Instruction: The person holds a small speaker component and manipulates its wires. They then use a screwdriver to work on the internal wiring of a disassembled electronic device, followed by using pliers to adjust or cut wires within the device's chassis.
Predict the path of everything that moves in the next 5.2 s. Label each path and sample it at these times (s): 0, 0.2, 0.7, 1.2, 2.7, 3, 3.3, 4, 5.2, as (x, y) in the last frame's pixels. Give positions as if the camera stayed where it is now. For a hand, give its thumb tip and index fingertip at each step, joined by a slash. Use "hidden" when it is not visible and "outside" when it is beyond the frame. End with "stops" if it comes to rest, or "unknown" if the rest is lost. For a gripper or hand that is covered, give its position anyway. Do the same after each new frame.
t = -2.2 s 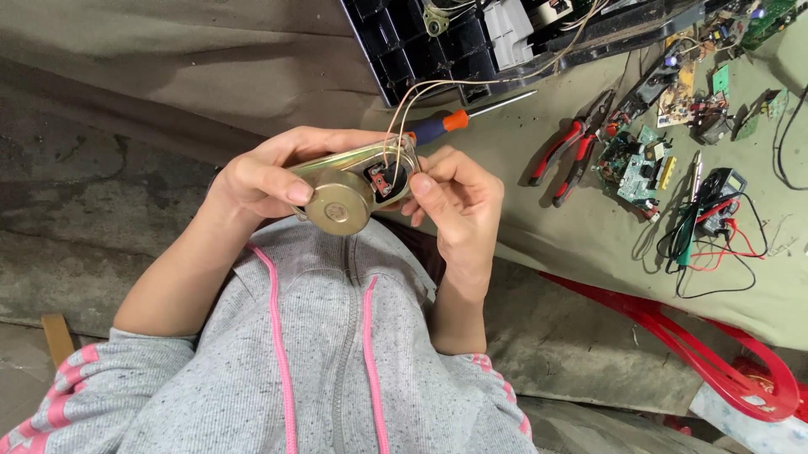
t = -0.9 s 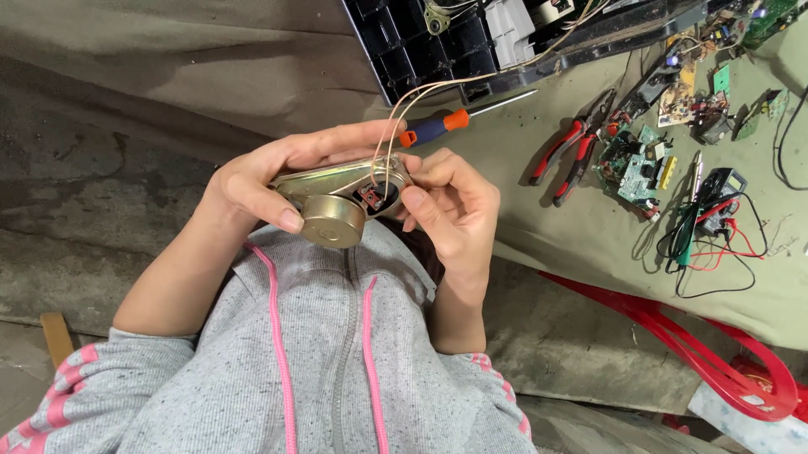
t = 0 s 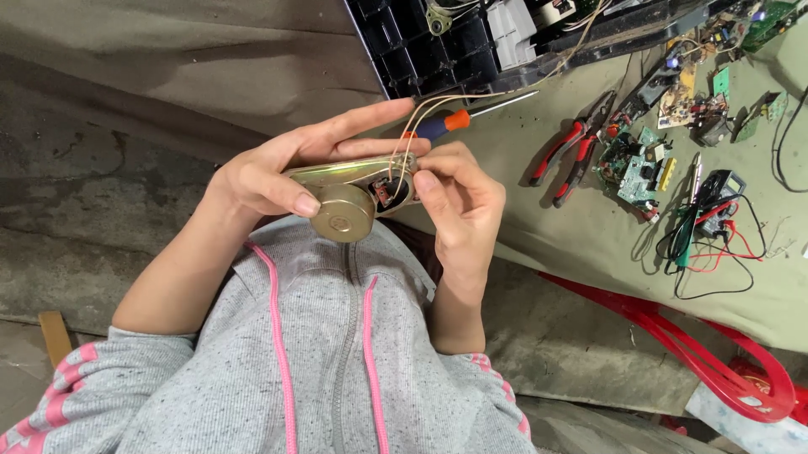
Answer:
small metal speaker with wires: (346, 197) (346, 201) (381, 163) (383, 152) (455, 124) (509, 132) (528, 139) (546, 94) (571, 95)
left hand: (315, 214)/(403, 108) (316, 206)/(408, 112) (336, 111)/(391, 114) (300, 149)/(373, 112) (404, 63)/(420, 36) outside outside outside outside
right hand: (419, 174)/(413, 169) (419, 170)/(414, 180) (455, 149)/(448, 176) (453, 135)/(448, 171) (509, 120)/(502, 135) (563, 135)/(552, 147) (581, 138)/(569, 154) (586, 106)/(599, 91) (562, 103)/(557, 88)

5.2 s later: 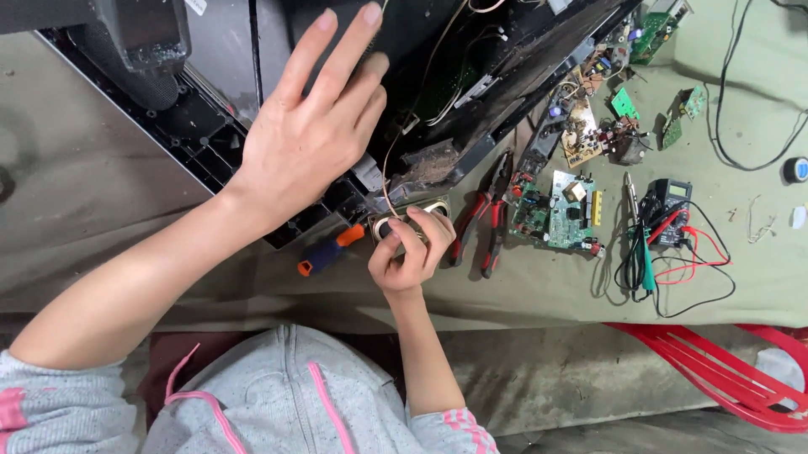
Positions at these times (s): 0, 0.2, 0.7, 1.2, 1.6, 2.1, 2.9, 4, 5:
small metal speaker with wires: (412, 222) (411, 223) (406, 225) (406, 223) (406, 228) (398, 229) (394, 224) stops
left hand: (366, 75)/(361, 88) (374, 90)/(369, 112) (379, 175)/(369, 190) (358, 173)/(362, 164) (382, 140)/(353, 165) (377, 104)/(382, 79) (319, 94)/(355, 72) (344, 86)/(345, 93) (359, 75)/(374, 89)
right hand: (407, 230)/(394, 221) (410, 229)/(394, 221) (402, 229)/(391, 222) (399, 231)/(390, 223) (401, 236)/(392, 228) (397, 240)/(388, 227) (394, 229)/(384, 219) stops

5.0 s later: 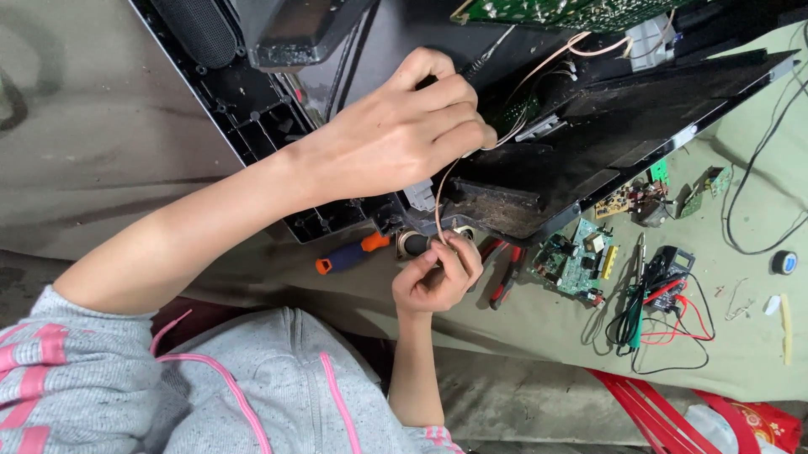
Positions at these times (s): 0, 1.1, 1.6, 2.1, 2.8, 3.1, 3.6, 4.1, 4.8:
small metal speaker with wires: (431, 242) (456, 243) stops
left hand: (471, 117)/(479, 132) (477, 236)/(442, 201) (342, 158)/(338, 181) (159, 76)/(198, 104) (193, 72)/(211, 89) (192, 75)/(210, 136) (254, 102)/(231, 100) (221, 95)/(227, 143) (18, 49)/outside
right hand: (438, 255)/(438, 243) (502, 271)/(504, 268) (425, 246)/(429, 243) (373, 236)/(351, 224) (376, 240)/(356, 231) (372, 242)/(358, 233) (374, 242)/(360, 229) (379, 242)/(360, 231) (333, 271)/(321, 250)

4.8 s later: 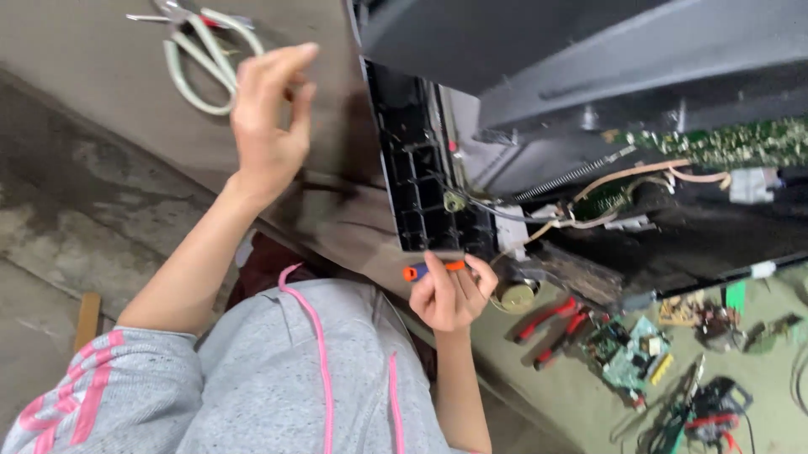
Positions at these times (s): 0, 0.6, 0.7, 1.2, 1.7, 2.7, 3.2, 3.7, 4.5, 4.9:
orange and blue screwdriver: (429, 270) (429, 270) (429, 270) (429, 270) (444, 293) (689, 267) (665, 253) stops
left hand: (300, 80)/(309, 53) (274, 113)/(282, 90) (319, 134)/(333, 131) (490, 243)/(495, 245) (531, 244)/(561, 244) (475, 209)/(526, 240) (481, 208)/(528, 239) (489, 215)/(529, 240) stops
right hand: (437, 273)/(430, 255) (457, 278)/(444, 253) (495, 281)/(489, 257) (455, 288)/(450, 283) (433, 295)/(429, 286) (687, 260)/(703, 252) (655, 244)/(689, 242) (649, 244)/(683, 241) (653, 246)/(695, 244) (651, 242)/(696, 244)

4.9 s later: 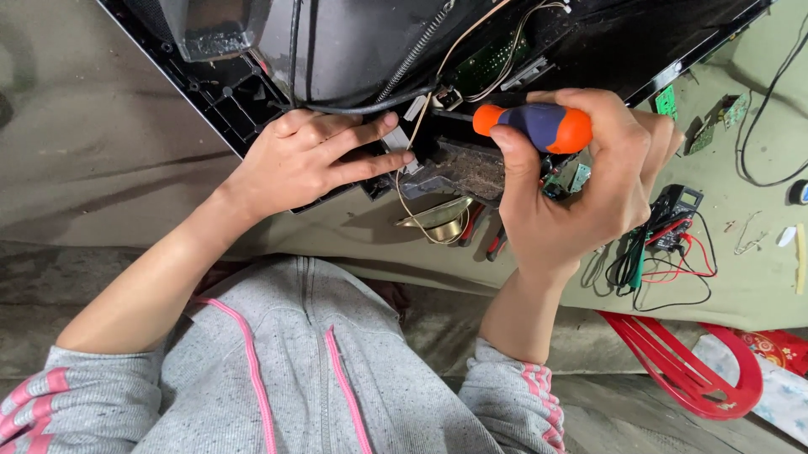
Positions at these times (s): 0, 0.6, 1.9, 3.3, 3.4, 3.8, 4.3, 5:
orange and blue screwdriver: (529, 126) (530, 131) (532, 133) (516, 102) (515, 101) (515, 103) (507, 111) (520, 97)
left hand: (349, 139)/(411, 153) (352, 141)/(411, 153) (353, 142)/(410, 154) (503, 125)/(543, 58) (510, 121)/(541, 73) (511, 134)/(530, 99) (500, 135)/(495, 102) (505, 145)/(515, 91)
right hand: (501, 121)/(562, 101) (493, 103)/(575, 119) (509, 104)/(583, 124) (488, 102)/(545, 68) (483, 104)/(542, 66) (495, 114)/(533, 66) (490, 134)/(547, 33) (517, 72)/(556, 52)

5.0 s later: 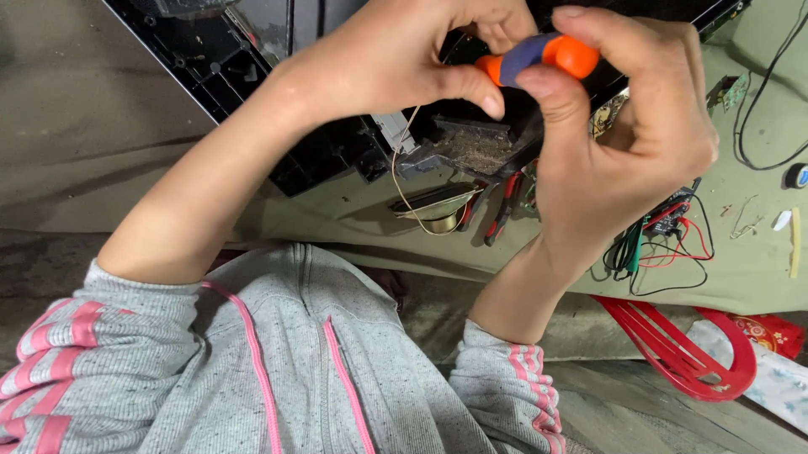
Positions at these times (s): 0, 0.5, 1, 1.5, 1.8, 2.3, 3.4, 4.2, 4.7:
left hand: (512, 120)/(523, 63) (502, 101)/(542, 60) (482, 83)/(540, 59) (503, 103)/(516, 55) (483, 94)/(520, 73) (464, 85)/(531, 56) (473, 88)/(545, 64) (483, 86)/(485, 85) (497, 103)/(500, 79)
right hand: (529, 38)/(568, 17) (547, 82)/(537, 52) (510, 37)/(574, 4) (528, 53)/(572, 14) (529, 63)/(551, 27) (508, 49)/(585, 55) (534, 42)/(576, 8) (489, 57)/(556, 1) (510, 55)/(575, 33)

